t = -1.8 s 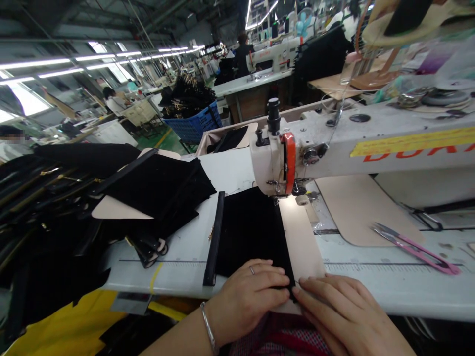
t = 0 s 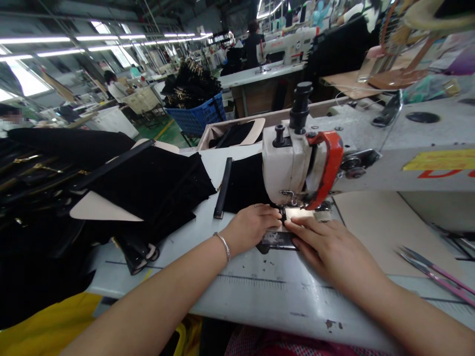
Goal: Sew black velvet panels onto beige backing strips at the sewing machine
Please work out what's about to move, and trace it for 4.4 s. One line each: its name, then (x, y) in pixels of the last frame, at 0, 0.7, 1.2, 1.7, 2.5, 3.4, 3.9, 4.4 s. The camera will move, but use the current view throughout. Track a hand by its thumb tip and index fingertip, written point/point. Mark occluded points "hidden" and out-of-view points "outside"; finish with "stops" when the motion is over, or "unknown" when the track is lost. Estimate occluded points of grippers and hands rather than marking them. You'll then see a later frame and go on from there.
black zippered panel sewn on beige backing: (251, 186) (248, 177) (247, 177) (246, 177) (245, 157) (110, 269) (218, 302) (241, 285)
left hand: (272, 223)/(282, 227) (273, 212)/(281, 213) (270, 210)/(279, 213) (268, 210)/(278, 212) (258, 189)/(254, 185) outside (141, 344)/(134, 319) outside/(271, 353)
right hand: (298, 242)/(288, 225) (296, 234)/(287, 216) (296, 232)/(288, 216) (298, 234)/(287, 216) (298, 234)/(290, 218) (294, 246)/(287, 231) (258, 293)/(253, 258) (252, 307)/(243, 269)

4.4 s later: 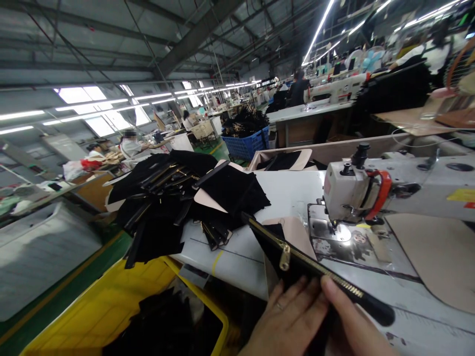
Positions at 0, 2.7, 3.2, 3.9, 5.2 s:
black zippered panel sewn on beige backing: (297, 277) hidden hidden (291, 159) (291, 159)
beige backing strip: (436, 255) (436, 255) (436, 255) (436, 255) (379, 318)

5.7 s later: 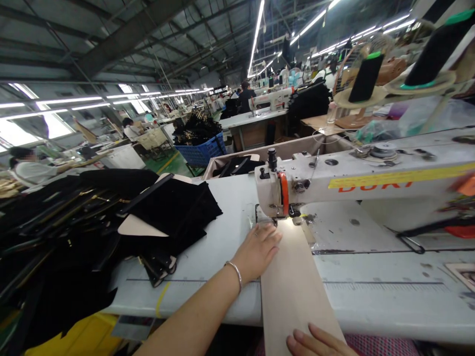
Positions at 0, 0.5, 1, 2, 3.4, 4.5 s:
beige backing strip: (295, 287) (292, 276) (289, 276) (291, 287) (313, 293) (314, 296)
black velvet zippered panel: (169, 206) (169, 206) (167, 203) (228, 259) (265, 288) (264, 286)
left hand: (277, 250)/(285, 237) (269, 246)/(277, 235) (171, 227)/(180, 217) (255, 301)/(262, 289) (271, 228)/(270, 230) (272, 244)/(279, 234)

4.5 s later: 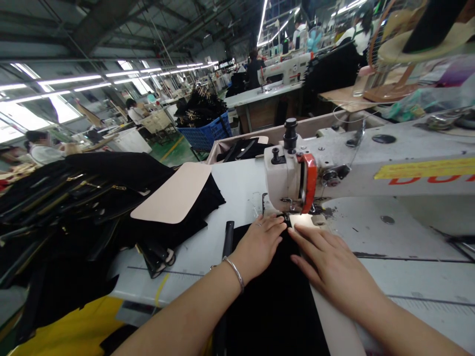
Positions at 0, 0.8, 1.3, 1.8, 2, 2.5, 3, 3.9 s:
beige backing strip: (330, 307) (322, 290) (324, 289) (317, 268) (315, 262) (312, 254) (308, 237) (295, 217)
black velvet zippered panel: (271, 297) (267, 290) (264, 290) (263, 262) (259, 249) (258, 234) (257, 216) (251, 186)
left hand: (281, 241)/(289, 230) outside (300, 313)/(307, 278) (292, 264)/(299, 242) (296, 295)/(304, 275) (289, 308)/(302, 306) (285, 269)/(297, 267) (280, 223)/(288, 223)
right hand: (296, 262)/(291, 233) outside/(320, 345) unknown

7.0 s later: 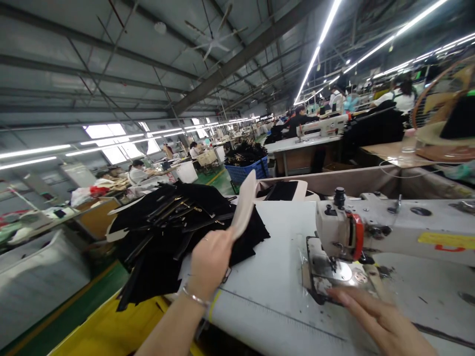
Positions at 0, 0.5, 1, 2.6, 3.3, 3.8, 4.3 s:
beige backing strip: (243, 208) (302, 279) (296, 282) (367, 353) outside (366, 355) (364, 355)
black velvet panel: hidden (215, 227) (209, 188) (247, 263) (247, 263) (247, 263) (254, 271)
left hand: (231, 243)/(237, 231) (219, 227)/(232, 217) (195, 204)/(196, 192) (341, 292)/(348, 285) (340, 287)/(347, 282) (299, 264)/(308, 252) (249, 222)/(246, 221)
right hand: (342, 300)/(329, 292) (319, 294)/(313, 280) (316, 291)/(309, 276) unknown

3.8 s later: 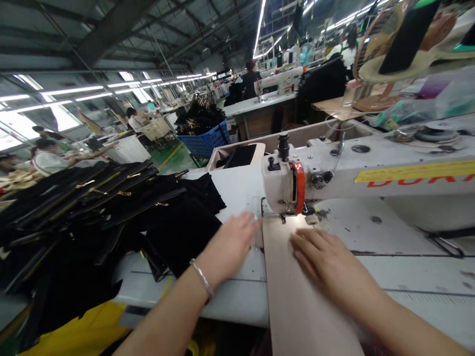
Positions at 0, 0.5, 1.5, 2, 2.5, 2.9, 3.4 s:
beige backing strip: (304, 289) (303, 288) (320, 297) (322, 298) (323, 303) (320, 305) (318, 296)
black velvet panel: (186, 235) (203, 250) (266, 293) (270, 294) (269, 292) (269, 295) (271, 289)
left hand: (249, 230)/(257, 216) (191, 199)/(189, 197) (280, 225)/(281, 224) (277, 221)/(280, 221) (269, 231)/(266, 230) (274, 231)/(280, 227) (276, 231)/(284, 229)
right hand: (303, 257)/(293, 241) (299, 249)/(287, 230) (298, 247)/(292, 233) (297, 249)/(289, 228) stops

